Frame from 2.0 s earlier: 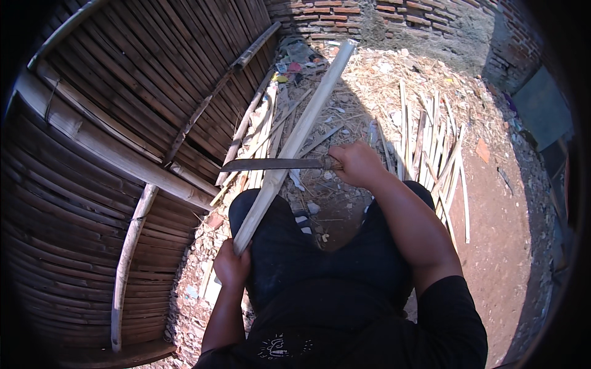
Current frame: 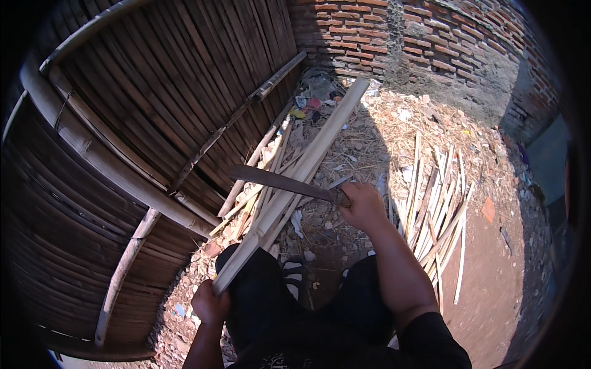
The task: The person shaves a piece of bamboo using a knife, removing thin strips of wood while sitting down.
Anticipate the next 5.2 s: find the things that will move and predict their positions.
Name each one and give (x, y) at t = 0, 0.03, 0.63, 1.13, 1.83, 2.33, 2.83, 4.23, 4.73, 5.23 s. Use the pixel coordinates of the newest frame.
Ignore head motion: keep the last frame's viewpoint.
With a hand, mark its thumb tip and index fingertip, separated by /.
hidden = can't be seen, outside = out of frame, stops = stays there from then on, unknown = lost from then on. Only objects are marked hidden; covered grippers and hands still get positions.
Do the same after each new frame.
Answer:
long machete knife: (290, 184) (298, 174) (298, 188) (291, 186) (272, 229) (294, 193) (305, 177) (304, 178) (294, 193) (270, 232)
wide bamboo slat: (294, 183) (294, 183) (294, 187) (300, 197) (295, 188) (297, 194) (297, 195) (297, 197) (296, 198) (297, 203)
right hand: (339, 207)/(340, 195) (342, 204)/(344, 192) (346, 214)/(350, 204) (340, 214)/(344, 205) (329, 227)/(328, 220) (341, 217)/(344, 208) (344, 212)/(348, 201) (345, 212)/(349, 203) (339, 216)/(341, 206) (327, 232)/(326, 221)

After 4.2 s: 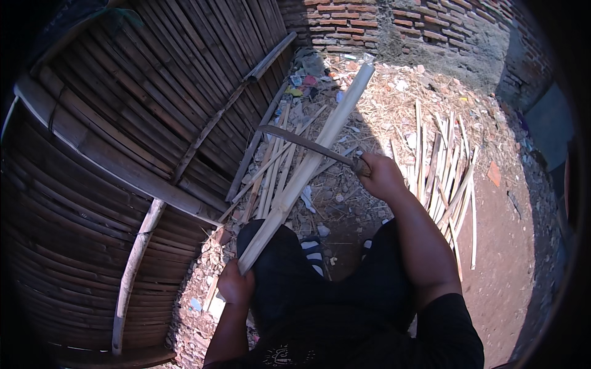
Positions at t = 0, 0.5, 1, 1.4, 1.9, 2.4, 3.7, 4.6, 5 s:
long machete knife: (312, 146) (304, 162) (283, 205) (314, 143) (306, 156) (282, 208) (287, 195) (283, 206) (305, 157)
right hand: (358, 176)/(361, 166) (352, 181)/(354, 170) (342, 199)/(340, 187) (358, 176)/(361, 166) (355, 180)/(355, 170) (342, 200)/(340, 189) (345, 197)/(343, 187) (340, 198)/(341, 187) (351, 183)/(352, 172)

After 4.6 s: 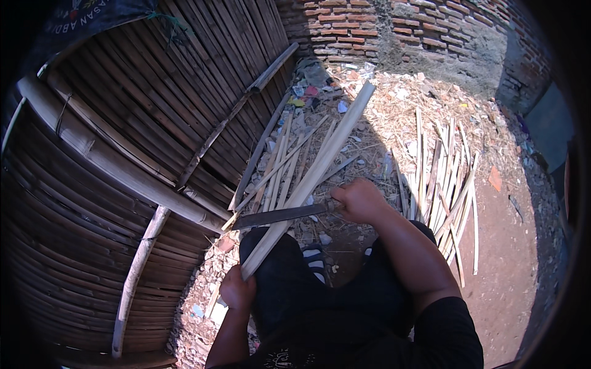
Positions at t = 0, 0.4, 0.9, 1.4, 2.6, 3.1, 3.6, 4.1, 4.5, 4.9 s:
long machete knife: (286, 214) (308, 166) (320, 150) (287, 211) (300, 177) (327, 142) (282, 218) (297, 183) (316, 151) (284, 211)
right hand: (341, 205)/(342, 195) (352, 191)/(353, 180) (357, 183)/(360, 175) (344, 207)/(341, 195) (350, 195)/(350, 185) (363, 178)/(366, 170) (338, 206)/(338, 198) (347, 198)/(347, 188) (357, 183)/(359, 174) (338, 209)/(336, 198)

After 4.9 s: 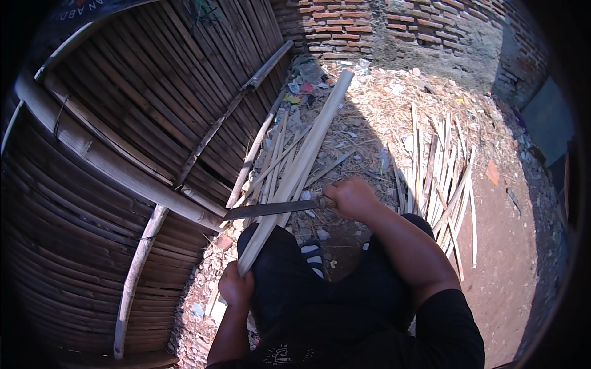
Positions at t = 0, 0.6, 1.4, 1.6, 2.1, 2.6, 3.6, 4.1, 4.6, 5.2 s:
long machete knife: (280, 208) (294, 175) (286, 192) (283, 205) (287, 195) (318, 144) (281, 213) (290, 189) (341, 114) (404, 99)
wide bamboo slat: (294, 173) (297, 173) (296, 173) (298, 175) (299, 175) (298, 173) (299, 175) (300, 172) (275, 157) (278, 175)
left hand: (245, 270)/(236, 263) (247, 270)/(237, 263) (248, 271)/(236, 262) (248, 272)/(237, 264) (247, 270)/(238, 264) (247, 271)/(237, 264) (248, 272)/(236, 263) (247, 270)/(237, 264) (243, 240)/(226, 237) (225, 238)/(221, 241)
right hand: (334, 204)/(331, 193) (343, 192)/(342, 181) (339, 200)/(339, 190) (340, 201)/(338, 191) (339, 203)/(337, 192) (349, 180)/(353, 172) (330, 219)/(331, 207) (338, 200)/(339, 190) (362, 160)/(370, 155) (405, 151)/(411, 148)

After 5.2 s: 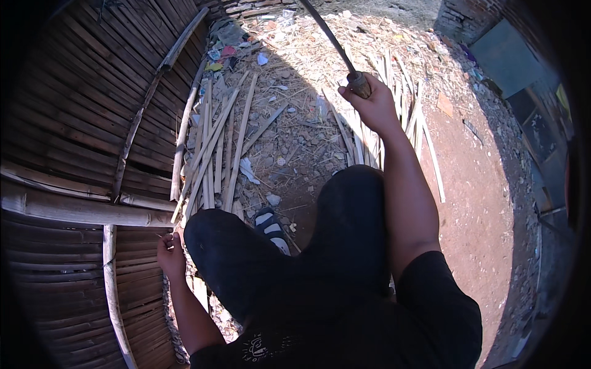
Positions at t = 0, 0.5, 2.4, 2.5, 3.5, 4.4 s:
long machete knife: (331, 37) hidden (437, 129) (439, 121) (212, 101) (214, 149)
narrow bamboo slat: hidden hidden (390, 93) (379, 87) (181, 104) (226, 136)
left hand: (175, 234)/(173, 238) (186, 253)/(187, 254) (218, 215)/(203, 202) (230, 212)/(215, 197) (205, 213)/(193, 211) (225, 244)/(213, 246)
right hand: (340, 94)/(347, 90) (372, 193)/(379, 190) (398, 187)/(404, 176) (395, 186)/(402, 176) (277, 152)/(285, 138) (276, 153)/(271, 140)

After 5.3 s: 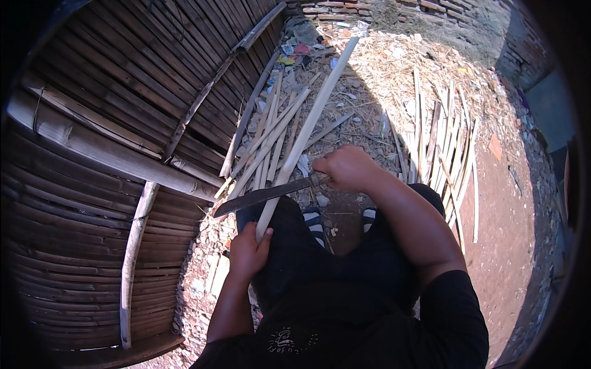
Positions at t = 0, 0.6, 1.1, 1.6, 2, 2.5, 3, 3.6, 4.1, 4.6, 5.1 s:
long machete knife: (270, 193) (277, 173) (292, 132) (336, 84) (274, 180) (288, 150) (332, 79) (337, 72) (298, 136) (277, 176) (298, 128)
narrow bamboo slat: (305, 135) (298, 130) (302, 129) (305, 130) (294, 128) (293, 123) (306, 127) (309, 130) (302, 131) stops
right hand: (333, 178)/(326, 165) (342, 162)/(338, 150) (347, 150)/(349, 139) (359, 124)/(366, 116) (328, 177)/(333, 162) (334, 170)/(337, 155) (355, 133)/(359, 123) (359, 129)/(364, 119) (342, 159)/(346, 145) (333, 182)/(331, 167) (344, 150)/(350, 140)

